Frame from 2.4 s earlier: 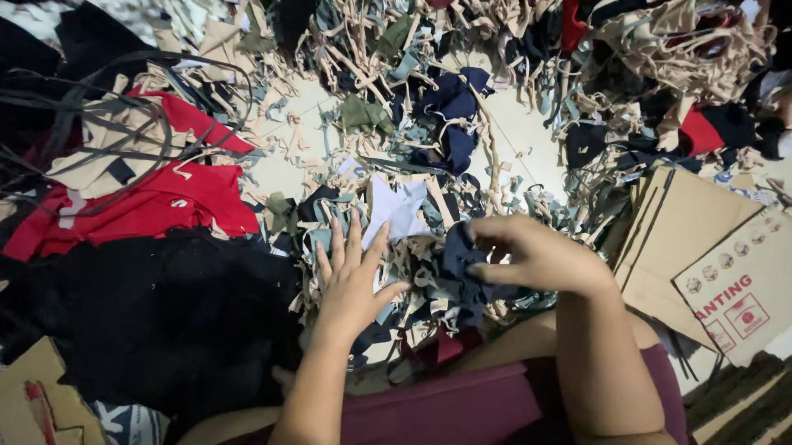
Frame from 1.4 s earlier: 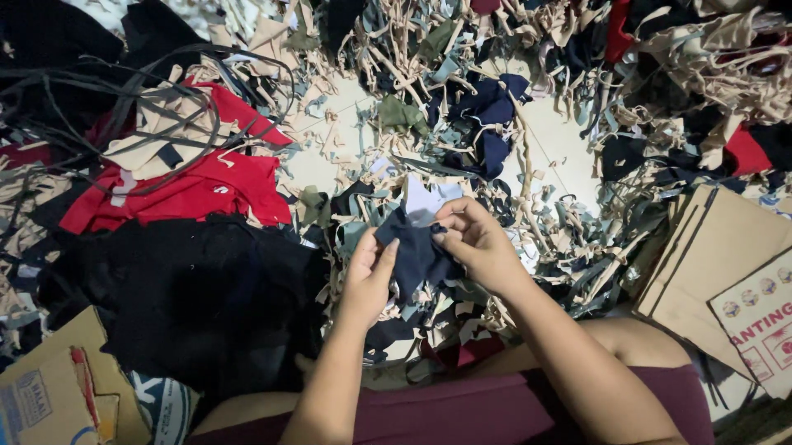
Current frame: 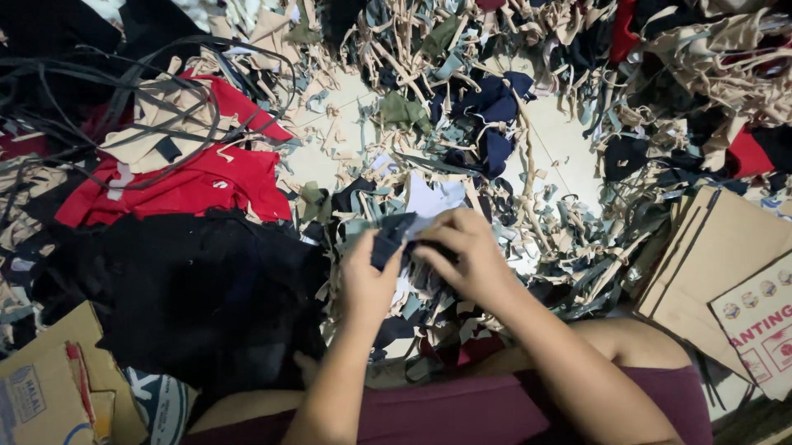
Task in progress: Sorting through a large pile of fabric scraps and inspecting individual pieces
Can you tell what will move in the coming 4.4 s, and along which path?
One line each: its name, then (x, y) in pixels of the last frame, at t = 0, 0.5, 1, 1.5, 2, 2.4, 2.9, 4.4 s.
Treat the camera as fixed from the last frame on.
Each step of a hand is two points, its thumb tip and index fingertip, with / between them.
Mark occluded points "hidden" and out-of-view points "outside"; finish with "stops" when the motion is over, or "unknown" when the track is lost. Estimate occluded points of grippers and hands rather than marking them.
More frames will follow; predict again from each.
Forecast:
navy blue fabric scrap: (394, 240) (406, 238) (382, 238) (412, 232) (411, 232) (424, 243) (419, 242) (397, 265)
left hand: (402, 247)/(390, 239) (395, 254)/(391, 247) (387, 238)/(369, 224) (398, 250)/(394, 246) (399, 242)/(394, 249) (399, 245)/(400, 244) (368, 239)/(360, 252) (397, 289)/(379, 277)
right hand: (415, 250)/(418, 240) (435, 231)/(438, 228) (415, 256)/(417, 250) (414, 258)/(433, 254) (432, 241)/(426, 248) (442, 237)/(448, 237) (488, 205)/(485, 215) (412, 275)/(415, 270)

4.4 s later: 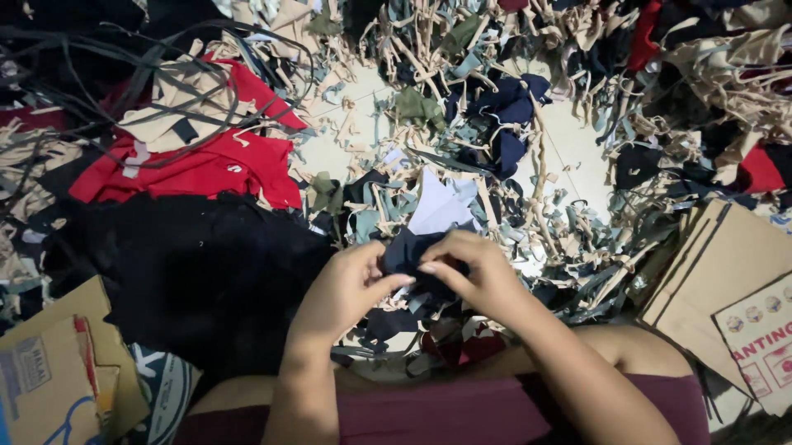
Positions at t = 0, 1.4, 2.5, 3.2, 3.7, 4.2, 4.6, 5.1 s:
navy blue fabric scrap: (411, 255) (413, 264) (408, 273) (415, 274) stops
handful of small grey, white and beige fabric shreds: hidden hidden hidden hidden hidden (550, 239) (561, 211) (581, 209)
left hand: (406, 281)/(388, 268) (336, 224)/(348, 237) (390, 264)/(388, 257) (412, 245)/(403, 201) (512, 270)/(500, 226) (535, 259)/(552, 213) (536, 236)/(533, 208) (595, 237)/(586, 181)
right hand: (421, 267)/(425, 262) (403, 300)/(402, 298) (429, 279)/(423, 261) (412, 247)/(421, 202) (543, 199)/(551, 158) (553, 240)/(547, 231) (566, 234)/(577, 202) (579, 225)/(574, 202)

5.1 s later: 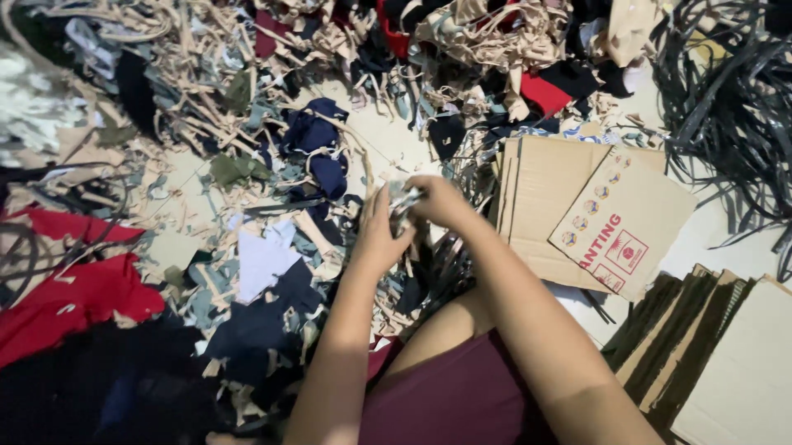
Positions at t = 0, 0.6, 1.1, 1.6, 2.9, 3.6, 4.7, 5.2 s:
handful of small grey, white and beige fabric shreds: (401, 201) (255, 319) (254, 326) (243, 331) (249, 325) (265, 326) (255, 336) (255, 336)
left hand: (411, 225)/(386, 179) (238, 345)/(213, 288) (247, 337)/(242, 316) (226, 345)/(227, 329) (247, 343)/(243, 335) (243, 330)/(237, 329) (244, 328)/(225, 293) (202, 342)/(197, 335)
right hand: (413, 213)/(403, 195) (277, 317)/(244, 291) (274, 322)/(268, 317) (270, 351)/(252, 327) (265, 353)/(249, 330) (282, 311)/(271, 297) (262, 344)/(240, 285) (250, 355)/(233, 291)

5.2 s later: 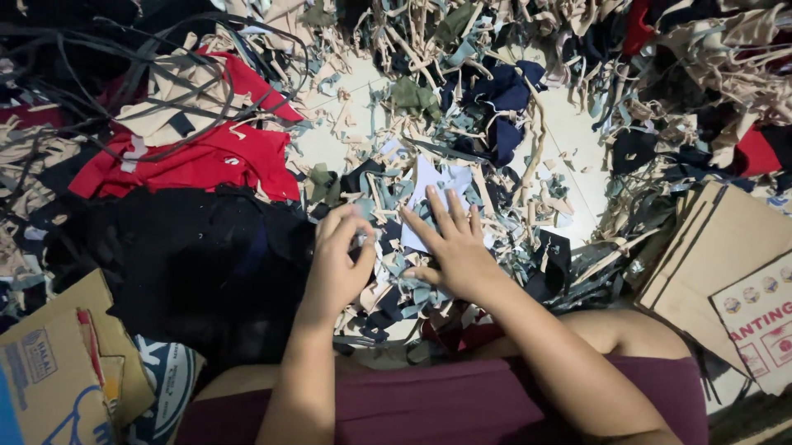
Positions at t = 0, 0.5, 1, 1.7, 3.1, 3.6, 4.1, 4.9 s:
black fabric scrap with tapered section: hidden hidden hidden hidden (175, 265) (213, 256) (276, 246) (489, 228)
left hand: (371, 245)/(373, 236) (389, 269)/(389, 251) (399, 235)/(380, 198) (404, 242)/(399, 201) (121, 280)/(106, 273) (199, 252)/(188, 241) (208, 290)/(251, 249) (381, 301)/(382, 284)
right hand: (400, 275)/(403, 209) (427, 307)/(407, 222) (395, 268)/(395, 213) (409, 242)/(414, 198) (199, 239)/(206, 238) (223, 269)/(243, 258) (293, 260)/(307, 240) (539, 203)/(535, 185)

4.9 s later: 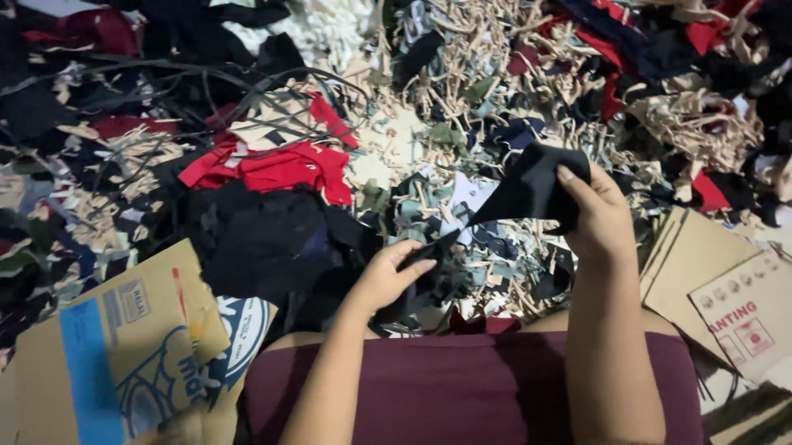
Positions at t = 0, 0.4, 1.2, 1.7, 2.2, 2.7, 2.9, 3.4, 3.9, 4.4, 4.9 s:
black fabric scrap with tapered section: (520, 195) (510, 191) (457, 210) (461, 209) (459, 209) (458, 224) (455, 222) (486, 228) (487, 228) stops
left hand: (432, 261)/(431, 251) (434, 211)/(436, 209) (404, 215)/(403, 209) (417, 218)/(426, 204) (424, 218)/(432, 201) (436, 217)/(432, 193) (434, 213)/(427, 186) (479, 246)/(477, 211) (478, 256)/(473, 220) (472, 247)/(475, 227) (476, 231)/(475, 214)
right hand: (556, 171)/(552, 160) (549, 181)/(543, 170) (488, 197)/(496, 167) (506, 202)/(501, 189) (505, 211)/(503, 199) (456, 229)/(462, 209) (467, 232)/(470, 210) (514, 226)/(513, 213) (520, 238)/(528, 219) (517, 241)/(523, 231) (519, 248)/(519, 240)

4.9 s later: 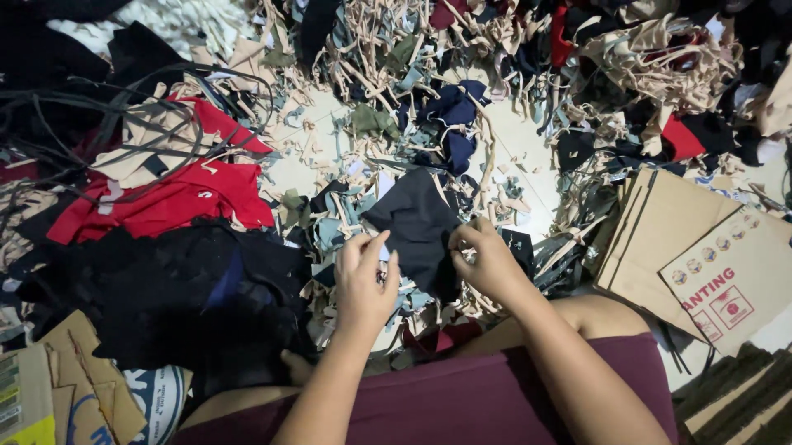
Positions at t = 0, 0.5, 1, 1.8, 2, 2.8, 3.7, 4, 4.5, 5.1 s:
black fabric scrap: hidden hidden hidden hidden hidden (198, 290) (324, 282) (405, 293) (399, 285) (392, 243)
left hand: (392, 254)/(389, 232) (408, 260)/(386, 222) (401, 263)/(388, 221) (398, 262)/(384, 223) (390, 278)/(365, 237) (178, 319)/(158, 306) (319, 276)/(318, 252) (399, 285)/(407, 270) (377, 274)/(369, 258) (377, 296)/(378, 277)
right hand: (454, 257)/(453, 247) (449, 236)/(444, 228) (404, 250)/(407, 207) (401, 248)/(392, 213) (404, 246)/(391, 215) (197, 272)/(204, 263) (375, 301)/(374, 309) (398, 273)/(402, 276) (428, 229)/(421, 221) (381, 204)/(381, 195)

